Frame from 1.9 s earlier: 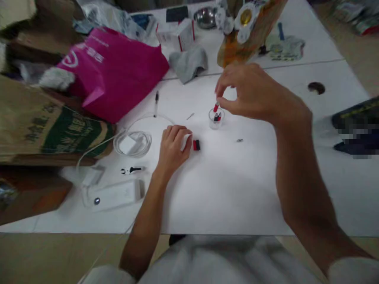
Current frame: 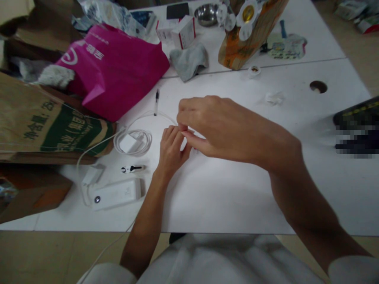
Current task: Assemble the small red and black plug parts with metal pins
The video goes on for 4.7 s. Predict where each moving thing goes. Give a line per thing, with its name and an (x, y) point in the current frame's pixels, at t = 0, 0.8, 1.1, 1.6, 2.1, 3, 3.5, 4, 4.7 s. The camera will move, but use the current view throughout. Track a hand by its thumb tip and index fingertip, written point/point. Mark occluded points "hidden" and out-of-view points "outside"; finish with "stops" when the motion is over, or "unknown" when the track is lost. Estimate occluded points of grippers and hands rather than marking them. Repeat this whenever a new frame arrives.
right hand: (187, 129)/(187, 134) (188, 131)/(180, 136) (187, 129)/(181, 139) (190, 128)/(183, 138) (189, 127)/(188, 141) (192, 125)/(190, 131) (196, 123)/(190, 133) (193, 130)/(191, 126) (198, 126)/(192, 129)

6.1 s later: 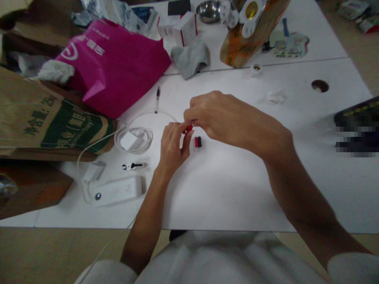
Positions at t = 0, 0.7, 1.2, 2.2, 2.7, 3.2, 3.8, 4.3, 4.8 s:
small red plug sleeve: (188, 129) (189, 126) (188, 128) (186, 123) (207, 137) (207, 141) (203, 143) stops
left hand: (192, 133)/(193, 125) (191, 133)/(190, 124) (192, 133)/(189, 122) (199, 134)/(184, 113) (215, 149)/(208, 132) (211, 153)/(208, 137) (208, 154)/(205, 138) stops
right hand: (189, 121)/(193, 131) (184, 127)/(191, 130) (191, 119)/(190, 125) (256, 135)/(257, 132) (251, 137)/(252, 135) (247, 140)/(249, 138) stops

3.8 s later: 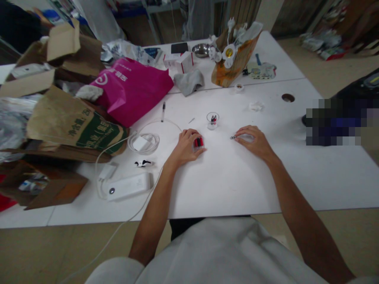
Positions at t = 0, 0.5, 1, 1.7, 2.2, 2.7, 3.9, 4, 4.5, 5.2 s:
left hand: (206, 151)/(203, 139) (206, 151)/(202, 139) (205, 151)/(202, 139) (205, 151)/(202, 139) (205, 151)/(202, 138) (204, 150)/(201, 137) (187, 129)/(188, 134) (186, 128)/(187, 134) (179, 124)/(184, 130) (186, 124)/(190, 128)
right hand: (235, 139)/(235, 137) (235, 139)/(236, 137) (235, 138)/(236, 137) (235, 138)/(236, 136) (236, 138)/(237, 136) (245, 130)/(247, 130) (253, 124)/(255, 126) (252, 124)/(254, 126) (228, 92)/(229, 92) (214, 106)/(211, 104)

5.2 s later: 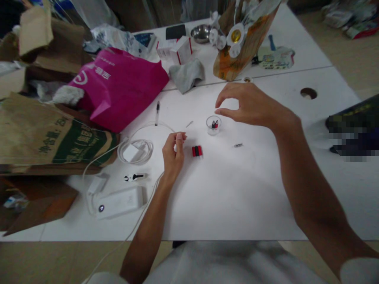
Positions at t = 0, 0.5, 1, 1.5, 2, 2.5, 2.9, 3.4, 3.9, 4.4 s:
small red plug sleeve: (216, 125) (216, 125) (216, 125) (216, 125) (216, 125) (218, 124) (218, 123) (219, 119) (218, 118) (215, 121)
left hand: (180, 135)/(186, 136) (187, 139)/(192, 138) (190, 140)/(194, 140) stops
right hand: (215, 113)/(211, 109) (215, 119)/(213, 117) (217, 120)/(215, 121) (217, 119)/(216, 120) (217, 120)/(215, 121) (217, 120)/(215, 119) (218, 117)/(216, 117) (219, 115)/(216, 117) (224, 113)/(217, 118) (218, 119)/(212, 121)

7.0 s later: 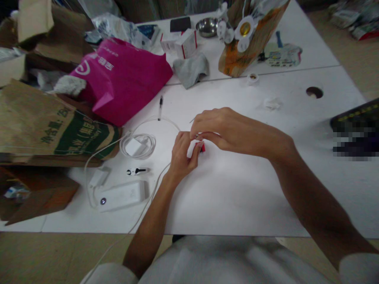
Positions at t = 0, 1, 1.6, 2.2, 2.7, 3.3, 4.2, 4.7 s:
small red plug sleeve: (198, 139) (196, 136) (196, 136) (196, 139) (220, 148) (191, 128) (185, 125) (194, 130)
left hand: (201, 145)/(201, 138) (197, 140)/(199, 139) (198, 141)/(200, 138) (201, 144)/(201, 140) (216, 154)/(218, 150) (197, 137)/(197, 134) (192, 134)/(181, 116) (204, 141)/(192, 123)
right hand: (199, 137)/(194, 145) (202, 133)/(195, 137) (201, 132)/(196, 139) (199, 141)/(191, 143) (227, 150)/(226, 143) (260, 135)/(260, 129) (258, 135)/(258, 133) (254, 140)/(254, 139)

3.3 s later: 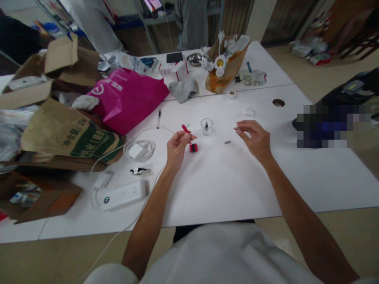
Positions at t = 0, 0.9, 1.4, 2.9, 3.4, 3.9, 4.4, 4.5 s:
small red plug sleeve: (185, 129) (180, 128) (187, 132) (199, 145) stops
left hand: (189, 135)/(190, 134) (186, 134)/(177, 122) (196, 140)/(185, 127) (202, 154)/(199, 143) stops
right hand: (237, 132)/(237, 128) (238, 134)/(238, 133) (235, 139)/(236, 138) (231, 142)/(232, 141) stops

